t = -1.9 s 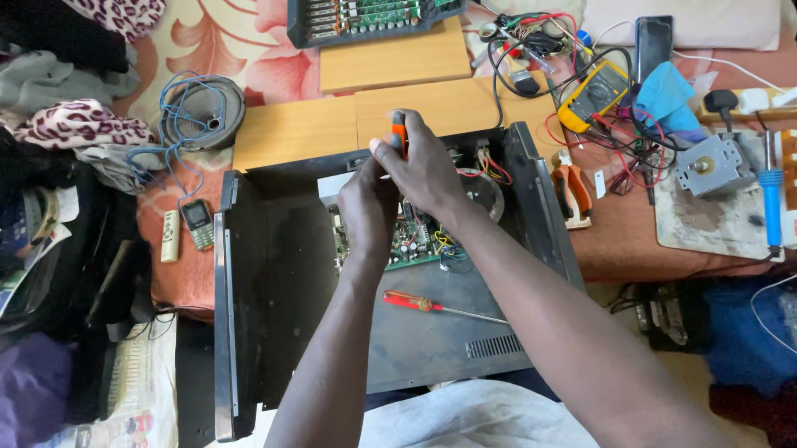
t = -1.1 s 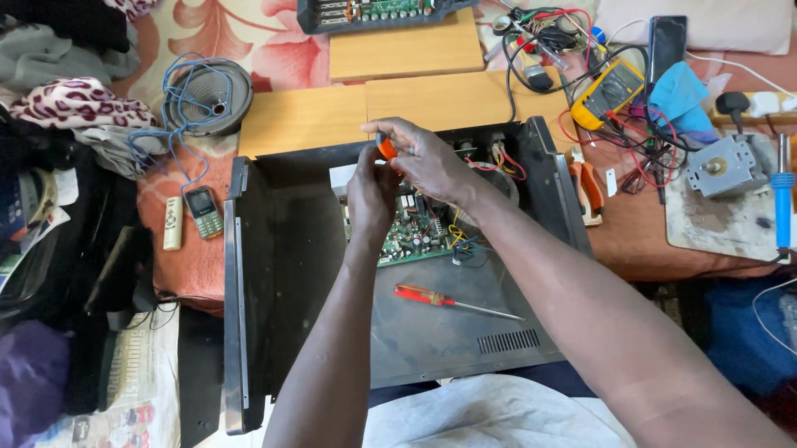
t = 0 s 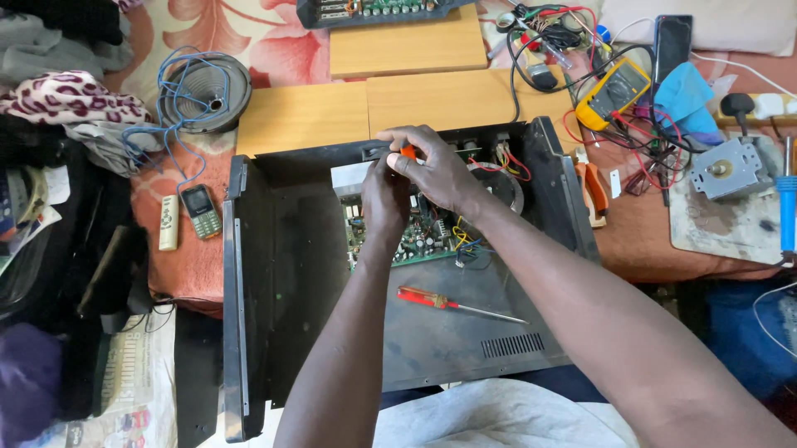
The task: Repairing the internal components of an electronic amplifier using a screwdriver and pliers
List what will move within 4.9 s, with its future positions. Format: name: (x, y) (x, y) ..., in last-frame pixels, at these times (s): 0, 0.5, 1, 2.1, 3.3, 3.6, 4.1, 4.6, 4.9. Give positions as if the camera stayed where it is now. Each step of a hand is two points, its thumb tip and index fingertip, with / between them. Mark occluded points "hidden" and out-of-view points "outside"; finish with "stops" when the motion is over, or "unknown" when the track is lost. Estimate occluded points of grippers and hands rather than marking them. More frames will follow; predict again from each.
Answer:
orange-handled pliers: (407, 153) (412, 167) (414, 171) (427, 142) (421, 146) (433, 142) (431, 144) (422, 154) (420, 154)
left hand: (405, 169)/(405, 162) (414, 174)/(410, 166) (420, 169)/(414, 162) (429, 185)/(417, 167) (423, 216)/(413, 163) stops
right hand: (390, 158)/(382, 130) (394, 133)/(393, 134) (399, 125)/(392, 127) (405, 115)/(405, 138) (398, 123)/(398, 145) (414, 118)/(410, 143) (412, 119)/(409, 141) (409, 148)/(403, 114) (414, 153)/(398, 105)

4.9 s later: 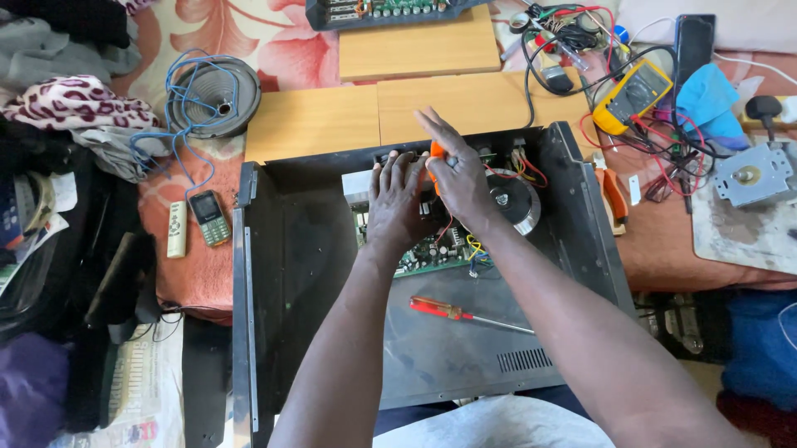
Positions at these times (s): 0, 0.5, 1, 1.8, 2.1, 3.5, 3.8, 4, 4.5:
orange-handled pliers: (437, 162) (433, 153) (448, 153) (480, 195) (480, 194) (486, 232) (485, 235) (489, 236) (507, 273)
left hand: (438, 219)/(427, 155) (438, 222)/(426, 164) (436, 226)/(426, 158) (433, 206)/(428, 196) (433, 200)/(429, 193) (434, 202)/(432, 193) (437, 205)/(434, 194) (435, 199)/(433, 195) (427, 212)/(429, 200)
right hand: (430, 161)/(415, 111) (426, 159)/(411, 115) (449, 132)/(441, 91) (478, 191)/(482, 188) (480, 193)/(484, 192) (480, 228)/(482, 217) (474, 230)/(480, 222) (475, 219)/(483, 216) (464, 172)/(457, 162)

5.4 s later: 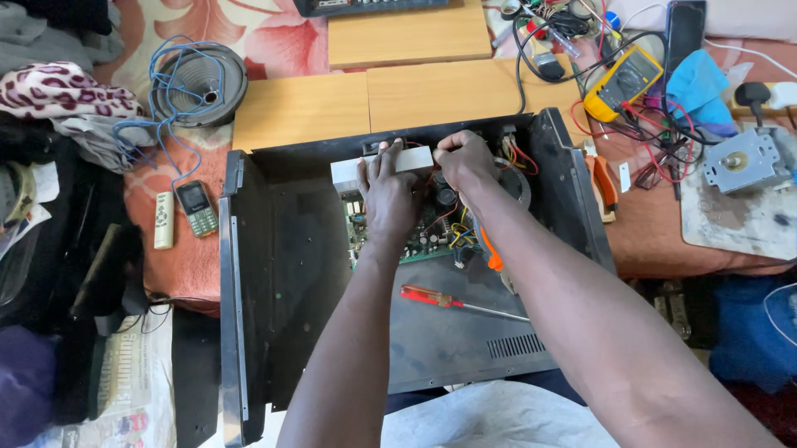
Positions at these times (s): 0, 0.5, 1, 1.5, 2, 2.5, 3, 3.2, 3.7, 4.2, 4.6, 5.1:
right hand: (438, 153)/(440, 147) (438, 162)/(436, 153) (440, 162)/(435, 157) (439, 158)/(437, 159) (418, 176)/(425, 176) (426, 176)/(431, 181) (422, 183)/(424, 183) (438, 176)/(436, 171) (440, 174)/(436, 168) (441, 172)/(438, 166) (451, 156)/(454, 163) (434, 161)/(444, 169)

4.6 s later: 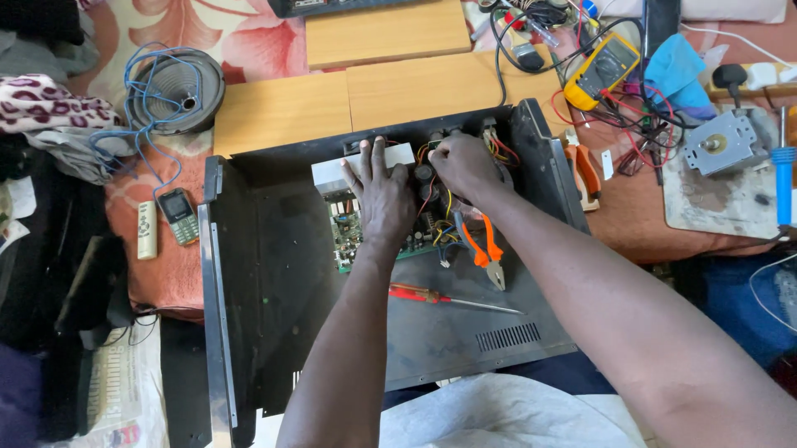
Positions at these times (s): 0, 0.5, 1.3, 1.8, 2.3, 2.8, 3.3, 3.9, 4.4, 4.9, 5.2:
left hand: (408, 188)/(402, 178) (403, 185)/(403, 182) (399, 181)/(397, 182) (406, 184)/(401, 184) (397, 180)/(394, 181) (373, 175)/(375, 159) (374, 179)/(378, 157) (376, 176)/(379, 157) (387, 172)/(380, 156) (378, 178)/(380, 157) (372, 184)/(382, 158)
right hand: (433, 151)/(436, 158) (417, 157)/(427, 164) (415, 158)/(418, 165) (419, 156)/(419, 168) (420, 153)/(423, 162) (406, 170)/(418, 180) (402, 170)/(413, 182) (402, 171)/(406, 189) (403, 180)/(404, 185) (403, 175)/(408, 180) (423, 150)/(425, 150)

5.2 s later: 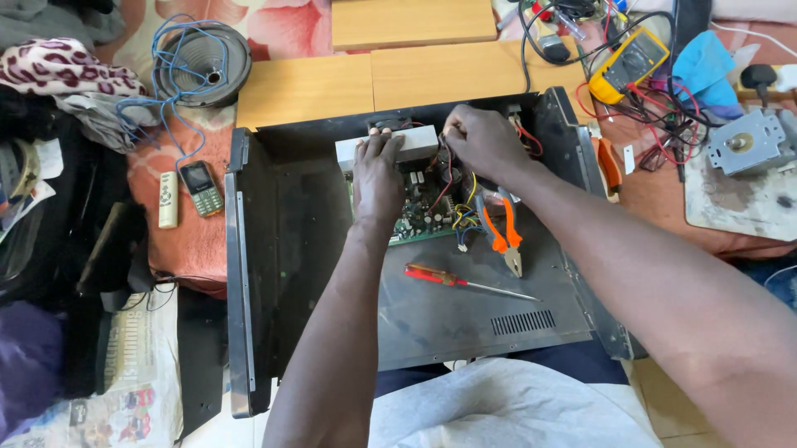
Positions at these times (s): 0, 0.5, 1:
left hand: (393, 165)/(405, 139) (408, 168)/(404, 156) (413, 176)/(411, 166)
right hand: (447, 133)/(449, 133) (459, 148)/(456, 142) (457, 146)/(452, 141)

